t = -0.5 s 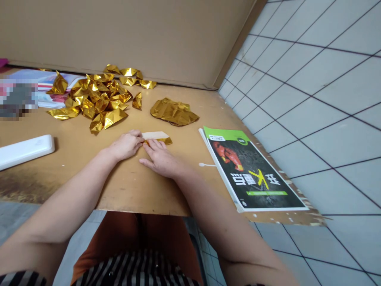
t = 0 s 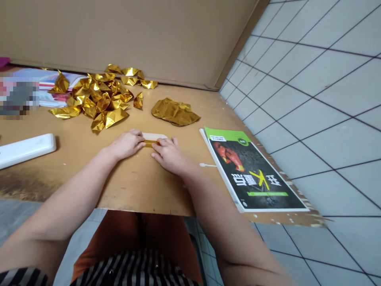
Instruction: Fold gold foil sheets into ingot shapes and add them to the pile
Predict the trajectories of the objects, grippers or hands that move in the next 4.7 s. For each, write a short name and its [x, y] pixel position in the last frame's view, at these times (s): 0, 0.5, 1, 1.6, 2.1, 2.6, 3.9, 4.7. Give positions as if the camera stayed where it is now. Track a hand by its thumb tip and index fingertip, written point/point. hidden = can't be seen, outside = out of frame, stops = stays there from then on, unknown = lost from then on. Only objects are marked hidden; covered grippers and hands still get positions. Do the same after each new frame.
left hand: [144, 142]/[145, 144] [146, 147]/[143, 146] [149, 150]/[148, 148] [154, 164]/[156, 147] [153, 167]/[155, 149] [153, 167]/[154, 150] [143, 143]/[146, 145] [146, 145]/[148, 145]
right hand: [150, 152]/[151, 150] [161, 155]/[154, 152] [161, 149]/[156, 154] [158, 145]/[158, 145] [155, 145]/[157, 143] [166, 144]/[165, 143] [163, 146]/[162, 147] [160, 149]/[159, 149]

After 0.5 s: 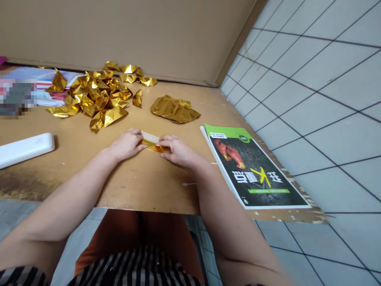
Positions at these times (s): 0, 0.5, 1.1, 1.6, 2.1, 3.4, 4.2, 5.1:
left hand: [145, 145]/[142, 144] [149, 149]/[148, 146] [153, 163]/[155, 145] [152, 166]/[155, 147] [152, 166]/[154, 148] [143, 141]/[146, 143] [145, 143]/[148, 143] [143, 142]/[147, 140]
right hand: [161, 153]/[154, 150] [161, 147]/[156, 152] [158, 144]/[158, 143] [155, 143]/[156, 141] [165, 142]/[164, 141] [162, 144]/[161, 145] [160, 147]/[159, 147] [164, 145]/[160, 143]

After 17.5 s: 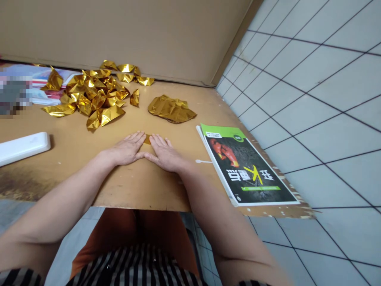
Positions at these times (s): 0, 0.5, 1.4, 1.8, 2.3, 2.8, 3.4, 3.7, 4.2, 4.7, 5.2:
left hand: [147, 153]/[146, 136] [146, 148]/[146, 136] [148, 147]/[149, 135] [148, 146]/[148, 135] [145, 145]/[144, 133] [139, 140]/[142, 133] [137, 137]/[139, 136] [136, 134]/[136, 138] [134, 135]/[136, 137] [134, 134]/[136, 135] [146, 142]/[148, 134]
right hand: [140, 152]/[146, 137] [153, 146]/[148, 139] [156, 144]/[148, 141] [139, 149]/[144, 133] [150, 147]/[151, 136] [159, 145]/[154, 142] [161, 141]/[160, 144] [164, 136]/[163, 141] [163, 136]/[159, 138] [163, 136]/[158, 136] [156, 137]/[155, 135]

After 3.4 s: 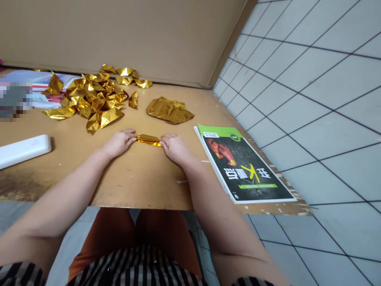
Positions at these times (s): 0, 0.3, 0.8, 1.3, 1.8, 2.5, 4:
left hand: [136, 138]/[138, 137] [135, 135]/[135, 140] [133, 136]/[135, 138] [133, 135]/[135, 136] [145, 143]/[147, 135] [150, 144]/[149, 133] [148, 152]/[141, 133]
right hand: [160, 142]/[158, 145] [162, 137]/[161, 141] [161, 137]/[158, 139] [161, 137]/[156, 137] [155, 138]/[154, 136] [141, 149]/[149, 134] [140, 143]/[144, 133]

